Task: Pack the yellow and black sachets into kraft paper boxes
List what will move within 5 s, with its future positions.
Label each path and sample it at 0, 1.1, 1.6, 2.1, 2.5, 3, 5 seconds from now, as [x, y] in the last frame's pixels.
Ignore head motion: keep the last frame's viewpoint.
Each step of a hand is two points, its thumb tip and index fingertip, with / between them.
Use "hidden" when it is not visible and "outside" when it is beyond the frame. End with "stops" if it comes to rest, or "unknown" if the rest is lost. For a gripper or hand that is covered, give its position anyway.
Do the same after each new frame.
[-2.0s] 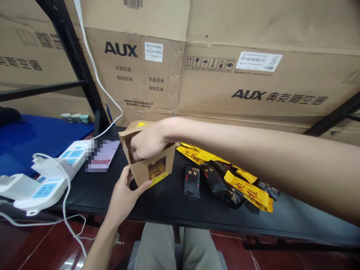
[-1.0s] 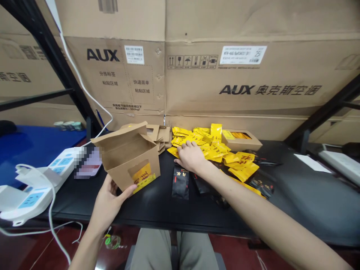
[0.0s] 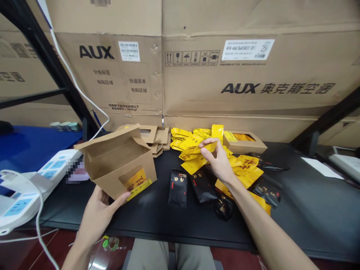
kraft paper box with window: [119, 165] [118, 165] [119, 165] [120, 166] [120, 166] [120, 164] [128, 165]
yellow sachet with red characters: [194, 152] [185, 154] [186, 153] [185, 154] [184, 155] [183, 156] [127, 182]
right hand: [199, 148]/[204, 144] [197, 154]/[198, 152] [199, 152]/[200, 150] [199, 152]/[199, 150] [199, 153]/[199, 150] [198, 152]/[198, 151] [125, 166]/[117, 172]

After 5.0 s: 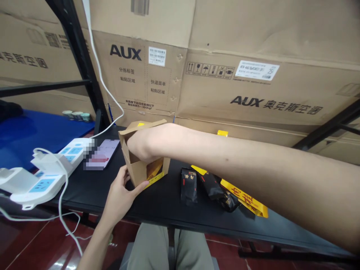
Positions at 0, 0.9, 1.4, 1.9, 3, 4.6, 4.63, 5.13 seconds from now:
kraft paper box with window: [146, 157] [147, 158] [144, 155] [138, 155] [138, 154] [202, 132] [203, 133] [209, 142]
yellow sachet: [199, 170] [199, 170] [199, 170] [202, 163] stops
left hand: [147, 178]/[136, 166] [147, 179]/[136, 164] [147, 179]/[135, 166] [148, 178]/[134, 166] [149, 178]/[135, 166] [182, 131]/[196, 122] [183, 133]/[197, 123] [186, 134]/[203, 126]

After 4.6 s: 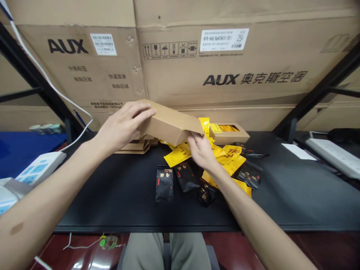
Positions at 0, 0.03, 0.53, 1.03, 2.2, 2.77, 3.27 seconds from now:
kraft paper box with window: [166, 124] [167, 125] [175, 134] [162, 124] [136, 139] [152, 106] [140, 106]
left hand: [144, 128]/[156, 114] [145, 129]/[157, 115] [149, 129]/[164, 118] [131, 124]/[141, 108] [110, 147]/[104, 128] [139, 99]/[146, 94] [123, 103]/[130, 96]

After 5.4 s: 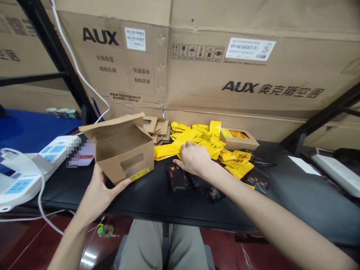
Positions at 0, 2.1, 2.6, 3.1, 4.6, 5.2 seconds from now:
kraft paper box with window: [122, 150] [139, 153] [143, 155] [139, 153] [132, 152] [132, 152]
yellow sachet: [168, 151] hidden [147, 173] [146, 169] [142, 173] [142, 173]
yellow sachet: hidden hidden hidden hidden [219, 135] [201, 142]
left hand: [130, 175]/[115, 156] [140, 179]/[130, 165] [140, 179]/[130, 165] [136, 176]/[125, 160] [137, 177]/[123, 163] [136, 176]/[122, 162]

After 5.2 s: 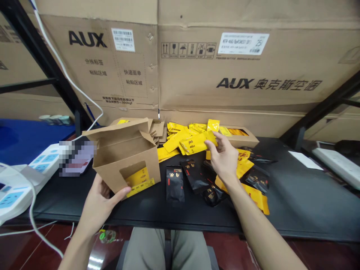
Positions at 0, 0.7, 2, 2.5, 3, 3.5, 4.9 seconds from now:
kraft paper box with window: [125, 157] [128, 158] [131, 161] [132, 157] [133, 157] [132, 160] [125, 157]
yellow sachet: [197, 143] [190, 142] hidden hidden hidden [139, 173] [135, 174]
right hand: [206, 140]/[210, 132] [209, 143]/[210, 143] unknown

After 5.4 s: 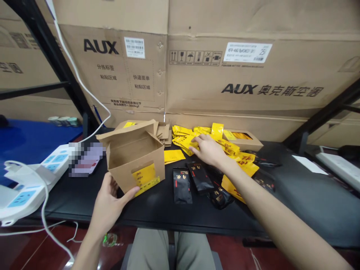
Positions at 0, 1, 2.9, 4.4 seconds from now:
kraft paper box with window: [134, 159] [139, 160] [141, 162] [128, 161]
yellow sachet: [194, 143] [190, 126] hidden [140, 175]
right hand: [192, 146]/[194, 141] [197, 121]/[198, 122] unknown

